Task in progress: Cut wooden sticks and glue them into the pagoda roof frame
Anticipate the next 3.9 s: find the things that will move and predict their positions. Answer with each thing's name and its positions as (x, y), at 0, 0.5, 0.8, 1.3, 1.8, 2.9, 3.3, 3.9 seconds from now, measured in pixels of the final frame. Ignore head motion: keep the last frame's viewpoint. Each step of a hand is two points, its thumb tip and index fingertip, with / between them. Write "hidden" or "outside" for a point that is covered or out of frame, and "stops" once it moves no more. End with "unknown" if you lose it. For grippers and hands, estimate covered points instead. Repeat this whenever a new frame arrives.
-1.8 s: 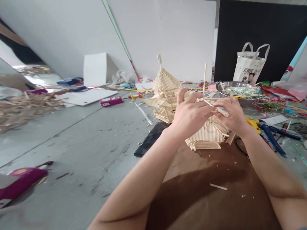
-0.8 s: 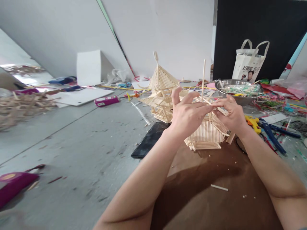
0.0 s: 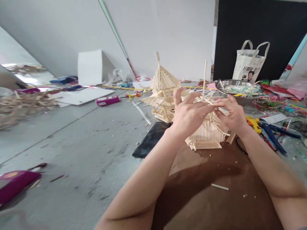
unfinished wooden stick pagoda: (208, 128) (208, 128) (208, 127) (208, 125) (208, 124) (208, 124) (209, 121) (209, 118)
left hand: (148, 110)/(152, 114) (147, 110)/(152, 115) (149, 111)/(151, 114) (144, 113)/(145, 108) (132, 106)/(134, 103) (132, 106)/(131, 101) (146, 162)/(141, 166) (147, 169)/(155, 153)
right hand: (154, 114)/(151, 113) (155, 114)/(151, 112) (154, 115)/(151, 112) (156, 116)/(153, 109) (158, 117)/(154, 109) (170, 113)/(159, 105) (164, 113)/(160, 105) (165, 109)/(163, 108)

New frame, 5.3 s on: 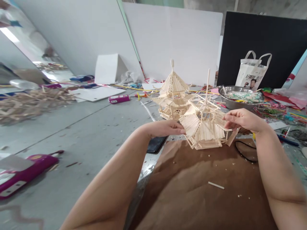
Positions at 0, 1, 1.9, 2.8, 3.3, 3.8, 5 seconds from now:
short wooden stick piece: (216, 185) (216, 185) (216, 185) (213, 182) (196, 108) (194, 104) (232, 115)
left hand: (127, 137)/(121, 143) (125, 132)/(120, 137) (122, 119)/(115, 132) (125, 118)/(126, 121) (126, 116)/(129, 116) stops
right hand: (163, 120)/(163, 125) (165, 123)/(169, 128) (174, 115)/(173, 115) (157, 183)/(157, 185) (149, 116)/(150, 117) (149, 110)/(150, 110) (179, 118)/(177, 119)

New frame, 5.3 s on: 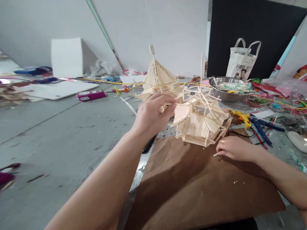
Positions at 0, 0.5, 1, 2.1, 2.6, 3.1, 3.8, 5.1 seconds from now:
short wooden stick piece: (217, 154) (210, 147) stops
clear and green chopstick wrapper: hidden hidden hidden hidden hidden (235, 77) (176, 103) (213, 130)
left hand: (114, 109)/(117, 109) (94, 98)/(95, 96) (81, 93)/(84, 92) (99, 101)/(102, 103) (98, 101)/(102, 103) (102, 102)/(106, 104) (127, 121)/(140, 126) (156, 140)/(156, 150)
right hand: (158, 155)/(159, 158) (163, 145)/(163, 147) (178, 126)/(177, 128) (173, 93)/(176, 94) unknown

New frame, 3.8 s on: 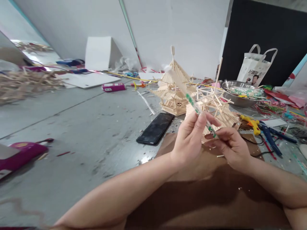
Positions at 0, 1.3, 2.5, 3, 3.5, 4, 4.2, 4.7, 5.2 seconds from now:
unfinished wooden stick pagoda: (214, 113) (214, 113) (214, 113) (214, 113) (214, 113) (214, 113) (214, 113) (205, 117) (202, 118)
clear and green chopstick wrapper: (194, 105) (230, 137) (240, 173) (236, 166) (239, 171) (230, 188) stops
long wooden chopstick: hidden (239, 126) (272, 110) (256, 109) (286, 92) (267, 96) (256, 98) (225, 108) (218, 106)
left hand: (143, 118)/(153, 125) (166, 141)/(165, 151) (159, 166)/(161, 168) (162, 165)/(163, 158) (171, 173)/(171, 170) (155, 112)/(157, 104) (156, 110)/(158, 108) (150, 112)/(151, 109) (145, 110)/(146, 105)
right hand: (154, 146)/(152, 142) (180, 125)/(173, 125) (226, 94)/(226, 98) (193, 105)/(192, 104) (270, 93)/(257, 96) unknown

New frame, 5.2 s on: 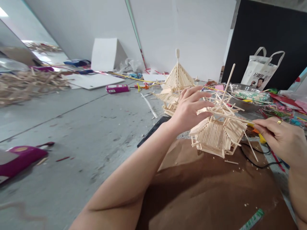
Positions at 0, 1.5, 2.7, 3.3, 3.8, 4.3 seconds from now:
right hand: (194, 131)/(190, 127) (177, 123)/(175, 123) (174, 121)/(174, 121) stops

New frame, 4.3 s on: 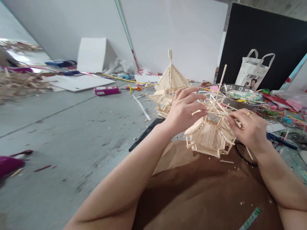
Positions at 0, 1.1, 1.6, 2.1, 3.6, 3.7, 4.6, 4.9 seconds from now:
long wooden chopstick: (224, 115) (247, 137) (286, 139) (288, 189) (273, 152) (281, 154) (294, 144) (291, 146)
blue cutting shears: (279, 140) (279, 140) (279, 140) (279, 140) (289, 144) (291, 145) outside outside
left hand: (146, 115)/(143, 116) (164, 137)/(161, 139) (161, 149)/(161, 154) (175, 180)/(174, 192) (170, 158)/(168, 165) (172, 158)/(171, 164) (184, 152)/(183, 158) (185, 156)/(183, 162)
right hand: (168, 122)/(167, 122) (172, 139)/(171, 136) (182, 204)/(175, 202) (154, 163)/(153, 162) (213, 143)/(211, 139) unknown

